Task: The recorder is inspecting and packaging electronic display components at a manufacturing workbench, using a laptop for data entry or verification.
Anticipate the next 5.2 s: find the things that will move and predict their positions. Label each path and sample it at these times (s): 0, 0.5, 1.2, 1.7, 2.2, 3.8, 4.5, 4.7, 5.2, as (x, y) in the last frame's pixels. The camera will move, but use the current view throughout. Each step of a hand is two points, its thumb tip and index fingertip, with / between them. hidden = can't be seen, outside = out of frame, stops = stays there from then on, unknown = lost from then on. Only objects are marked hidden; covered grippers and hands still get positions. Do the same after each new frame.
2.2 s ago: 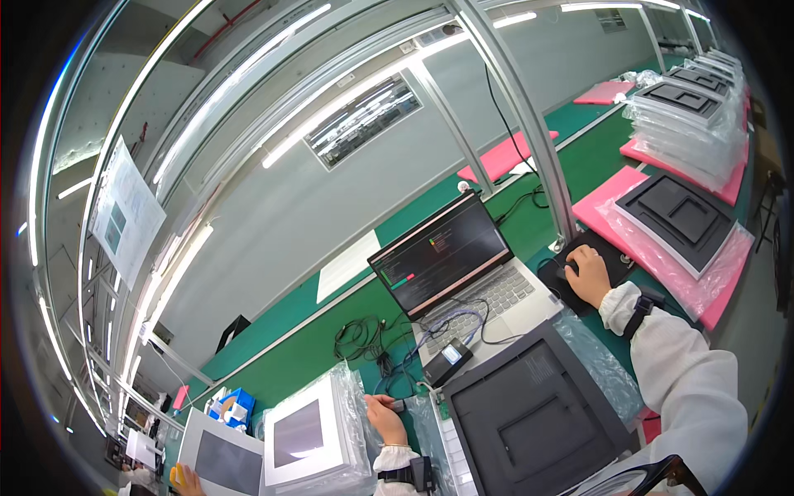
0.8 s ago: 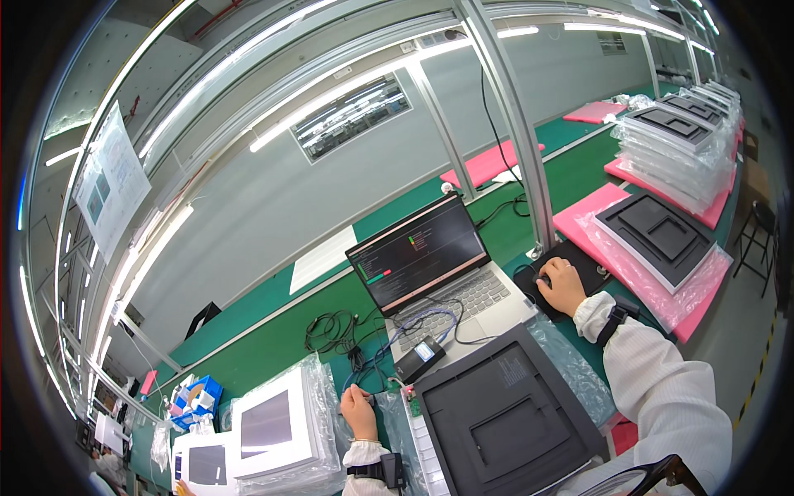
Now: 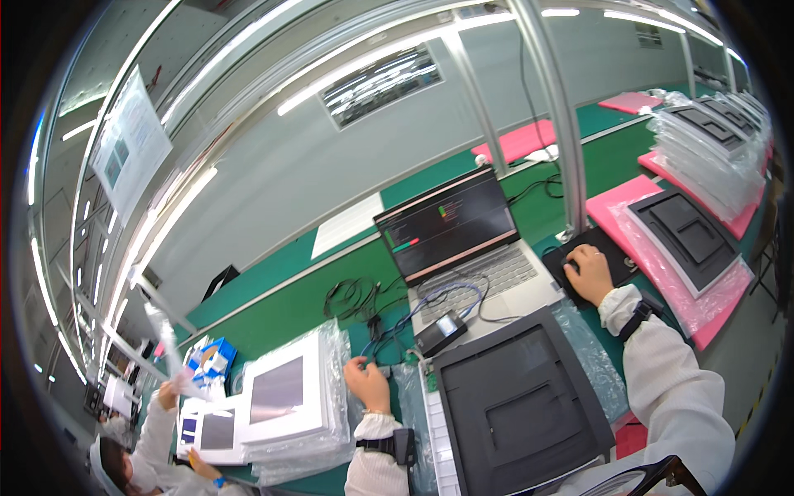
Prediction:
left hand: (369, 366)/(364, 362) (383, 365)/(365, 358) (389, 366)/(376, 356) (388, 367)/(378, 357) (387, 367)/(378, 356) (385, 365)/(382, 362) (384, 364)/(380, 357) stops

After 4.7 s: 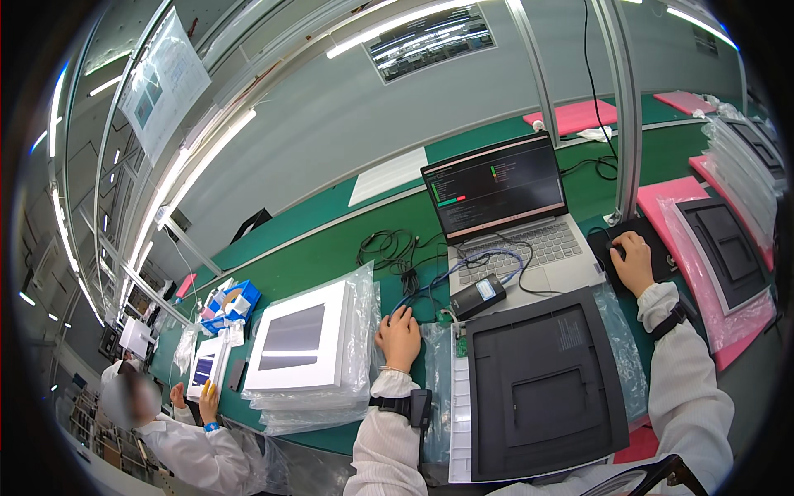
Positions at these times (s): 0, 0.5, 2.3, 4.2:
left hand: (413, 322)/(410, 311) (414, 322)/(409, 311) (422, 336)/(408, 306) (415, 325)/(400, 300)

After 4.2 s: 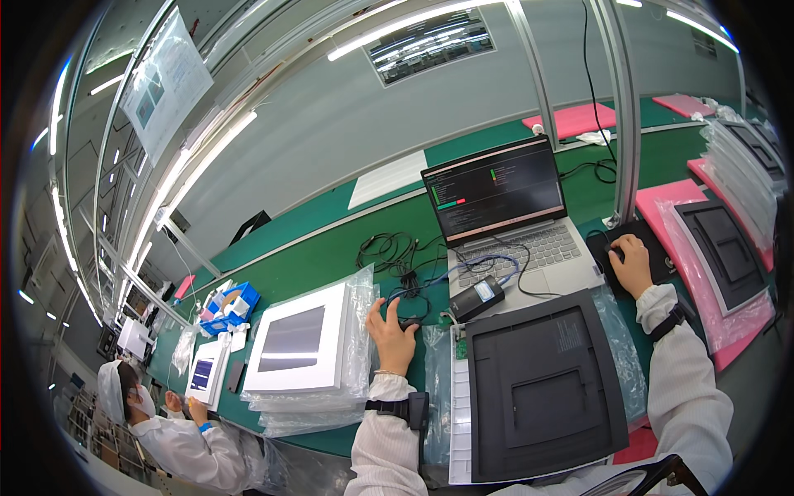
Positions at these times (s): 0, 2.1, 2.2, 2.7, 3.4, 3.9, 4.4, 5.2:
left hand: (415, 327)/(400, 302) (416, 325)/(389, 301) (415, 324)/(389, 302) (415, 322)/(399, 307) (409, 327)/(394, 311) (410, 325)/(396, 313) (404, 322)/(398, 328) (407, 323)/(397, 321)

